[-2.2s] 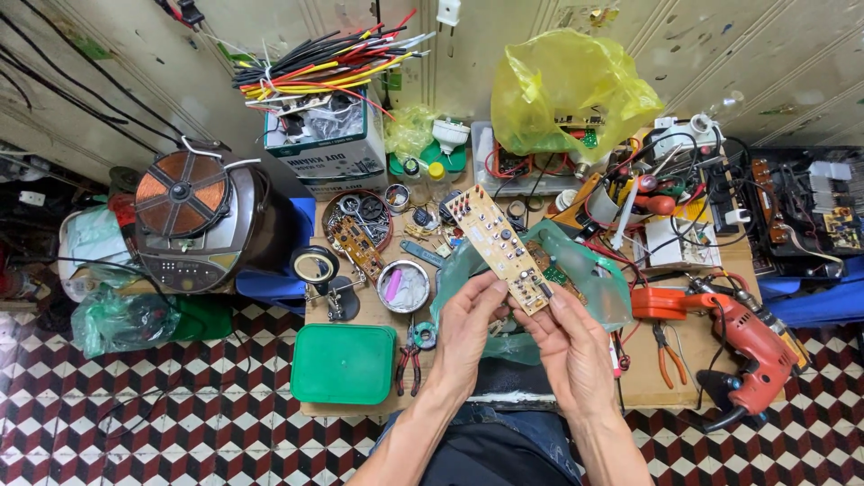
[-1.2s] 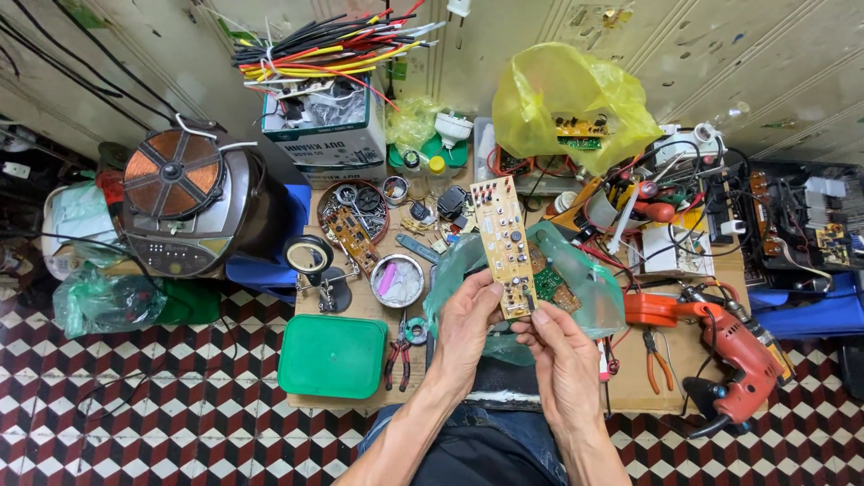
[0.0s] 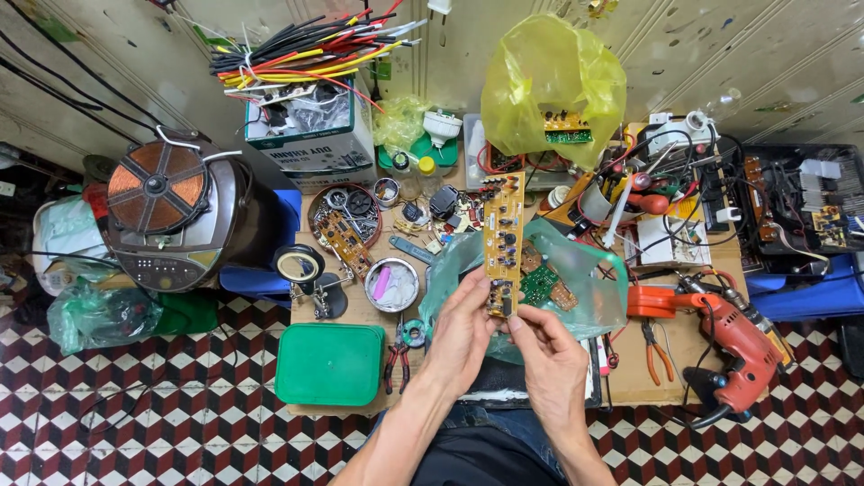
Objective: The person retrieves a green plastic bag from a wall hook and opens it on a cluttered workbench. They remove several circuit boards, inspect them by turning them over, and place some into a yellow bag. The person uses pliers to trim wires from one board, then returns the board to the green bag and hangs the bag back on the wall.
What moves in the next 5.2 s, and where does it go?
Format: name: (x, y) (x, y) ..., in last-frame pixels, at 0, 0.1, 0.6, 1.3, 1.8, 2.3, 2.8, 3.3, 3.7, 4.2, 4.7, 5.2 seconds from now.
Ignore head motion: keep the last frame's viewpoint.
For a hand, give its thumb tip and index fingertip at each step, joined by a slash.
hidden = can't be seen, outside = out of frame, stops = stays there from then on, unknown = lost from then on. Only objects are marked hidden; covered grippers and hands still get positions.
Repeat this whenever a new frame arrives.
left hand: (483, 278)/(501, 262) (483, 279)/(504, 265) (517, 301)/(491, 257) (485, 283)/(519, 267) (485, 283)/(511, 262) (488, 280)/(507, 261) (488, 280)/(510, 260) (487, 279)/(510, 263) (487, 279)/(510, 262) (487, 281)/(508, 264) (489, 281)/(510, 262) (499, 285)/(510, 276)
right hand: (513, 324)/(512, 307) (514, 322)/(514, 305) (520, 321)/(523, 301) (508, 331)/(521, 308) (505, 332)/(515, 309) (504, 325)/(514, 304) (506, 324)/(514, 305) (505, 324)/(517, 303) (504, 324)/(522, 298) (504, 324)/(522, 298) (506, 324)/(524, 298) (514, 323)/(528, 292)

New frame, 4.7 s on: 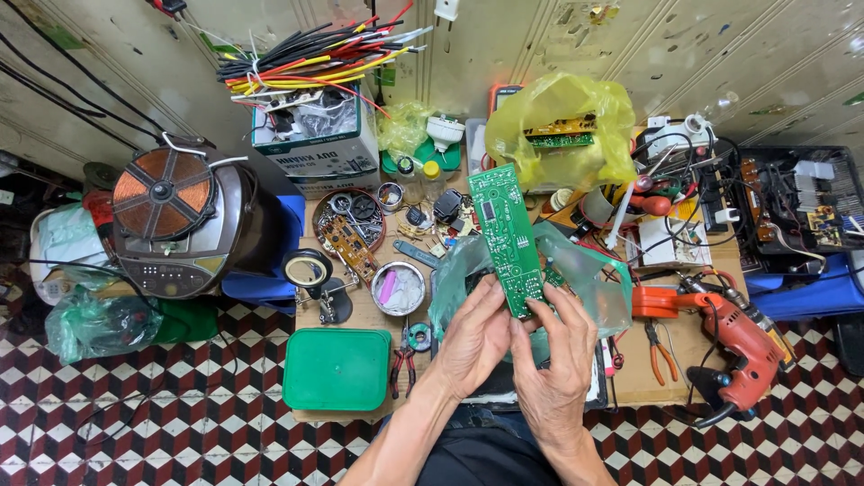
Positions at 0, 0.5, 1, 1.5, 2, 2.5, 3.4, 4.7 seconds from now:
long yellow and green circuit board: (508, 239) (528, 239) (535, 242) (527, 241) (546, 247) (542, 235) (520, 243) (711, 256)
left hand: (500, 283)/(520, 265) (508, 287)/(519, 279) (531, 297)/(527, 272) (542, 307)/(506, 248) (549, 316)/(514, 252) (541, 306)/(518, 252) (510, 300)/(521, 273) (702, 312)/(658, 271)
right hand: (516, 326)/(535, 300) (524, 325)/(538, 294) (551, 322)/(551, 294) (565, 321)/(556, 298) (556, 323)/(549, 301) (545, 329)/(551, 302) (513, 333)/(526, 305) (640, 349)/(654, 342)

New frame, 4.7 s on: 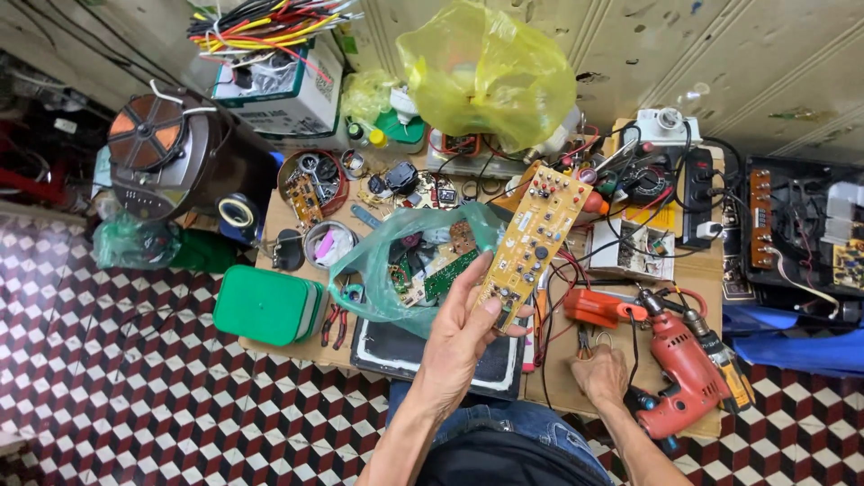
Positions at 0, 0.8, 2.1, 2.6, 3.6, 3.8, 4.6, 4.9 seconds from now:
long yellow and green circuit board: (535, 246) (510, 244) (503, 246) (513, 253) (535, 286) (527, 265) (497, 247) (495, 254)
orange-handled cutting pliers: (585, 346) (578, 366) (523, 355) (520, 346) (521, 344) (519, 340) (543, 338) (527, 345)
left hand: (495, 298)/(492, 256) (465, 286)/(478, 255) (434, 297)/(457, 268) (438, 297)/(462, 270) (459, 296)/(484, 279) (453, 293)/(476, 272) (448, 286)/(470, 269) (453, 287)/(468, 266)
right hand: (572, 359)/(593, 355) (581, 378)/(585, 374) (518, 352)/(520, 383) (516, 345)/(520, 378) (516, 348)/(532, 385) (513, 343)/(526, 379) (536, 338)/(523, 356) (523, 343)/(509, 356)

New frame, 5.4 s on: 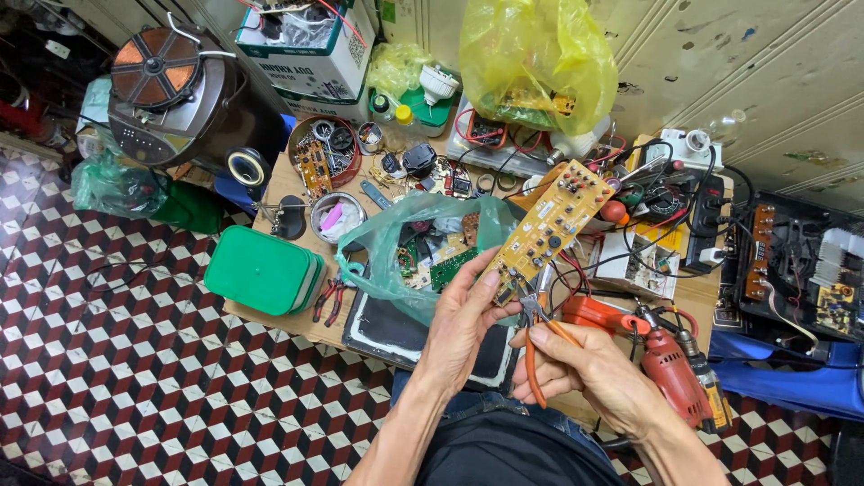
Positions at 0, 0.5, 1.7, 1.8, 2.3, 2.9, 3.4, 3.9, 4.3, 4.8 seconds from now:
long yellow and green circuit board: (551, 229) (568, 240) (574, 279) (574, 279) (566, 246) (538, 232) (540, 243) stops
orange-handled cutting pliers: (539, 331) (545, 336) (549, 331) (550, 330) (557, 326) (583, 339) (580, 354) stops
left hand: (491, 274)/(503, 251) (491, 275)/(507, 254) (496, 280)/(516, 265) (496, 280)/(516, 265) (497, 283)/(515, 265) (476, 271)/(493, 248) (495, 280)/(513, 275) (497, 277)/(526, 271) (501, 283)/(525, 265) (506, 289)/(522, 270)
right hand: (541, 329)/(518, 345) (546, 335)/(529, 352) (539, 337)/(548, 369) (537, 336)/(550, 369) (553, 336)/(569, 336) (574, 337)/(583, 347) (586, 262)/(578, 238) (543, 242)/(546, 234) stops

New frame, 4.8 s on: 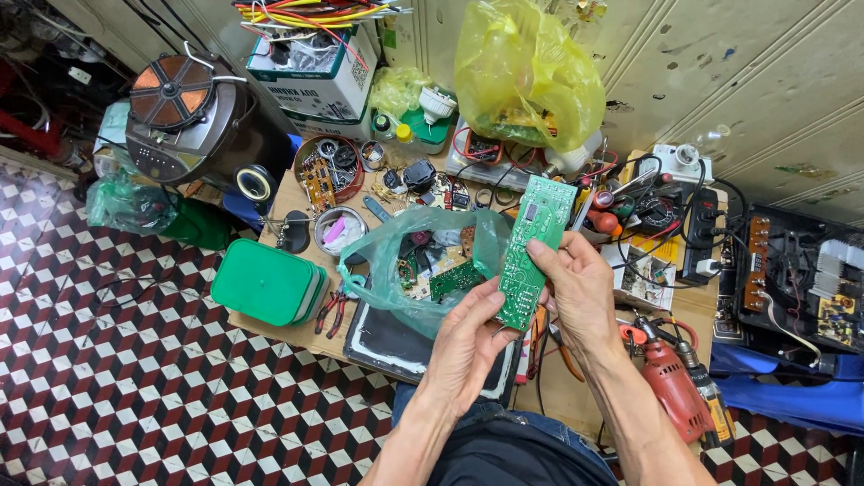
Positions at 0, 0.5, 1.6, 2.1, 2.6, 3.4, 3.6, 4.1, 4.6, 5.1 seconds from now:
long yellow and green circuit board: (533, 252) (534, 254) (538, 259) (539, 259) (535, 260) (570, 294) (569, 299) (560, 310) (542, 324) (456, 294)
left hand: (496, 294)/(512, 277) (499, 295)/(512, 284) (499, 295)/(506, 290) (498, 296)/(508, 288) (501, 298)/(504, 291) (499, 302)/(488, 286) (498, 301)/(487, 285) (495, 295)/(476, 266) (493, 290)/(507, 271) (430, 278)/(431, 269)
right hand: (535, 246)/(536, 244) (536, 249)/(536, 246) (538, 254)/(539, 256) (537, 255)/(538, 254) (534, 263)/(535, 258) (534, 307)/(561, 262) (525, 312)/(556, 265) (519, 322)/(560, 278) (506, 334)/(548, 294) (677, 367)/(668, 354)

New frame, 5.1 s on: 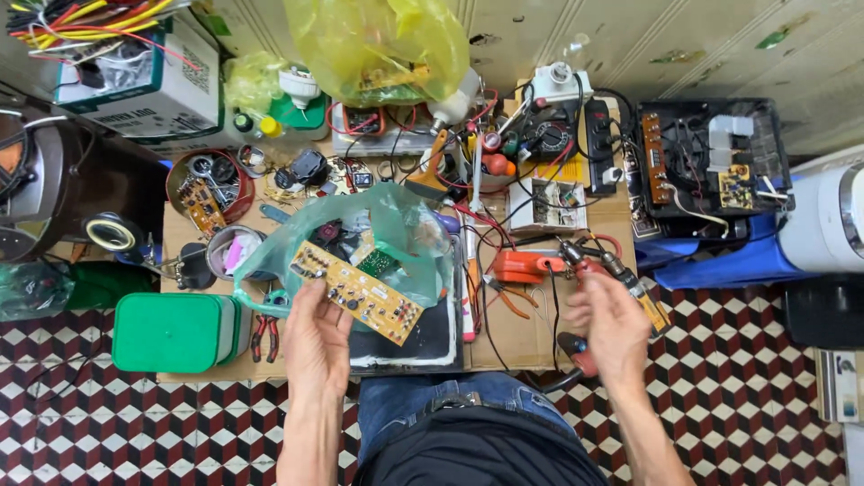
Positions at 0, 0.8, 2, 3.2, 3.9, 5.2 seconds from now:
long yellow and green circuit board: (356, 292) (399, 301) (394, 274) (370, 246) (342, 247) (320, 289)
orange-handled cutting pliers: (506, 296) (506, 296) (492, 299) (489, 355) (489, 355) hidden
thin metal tweezers: hidden hidden hidden (480, 274) (446, 294) (399, 315)
left hand: (320, 286)/(322, 274) (342, 290)/(365, 279) (353, 290)/(365, 284) (370, 297)/(379, 267) (351, 307)/(351, 273) (336, 326)/(344, 286)
right hand: (585, 289)/(577, 278) (534, 315)/(545, 308) (487, 314)/(499, 307) (525, 281)/(536, 268) (495, 294)/(497, 283) (441, 318)/(438, 308)

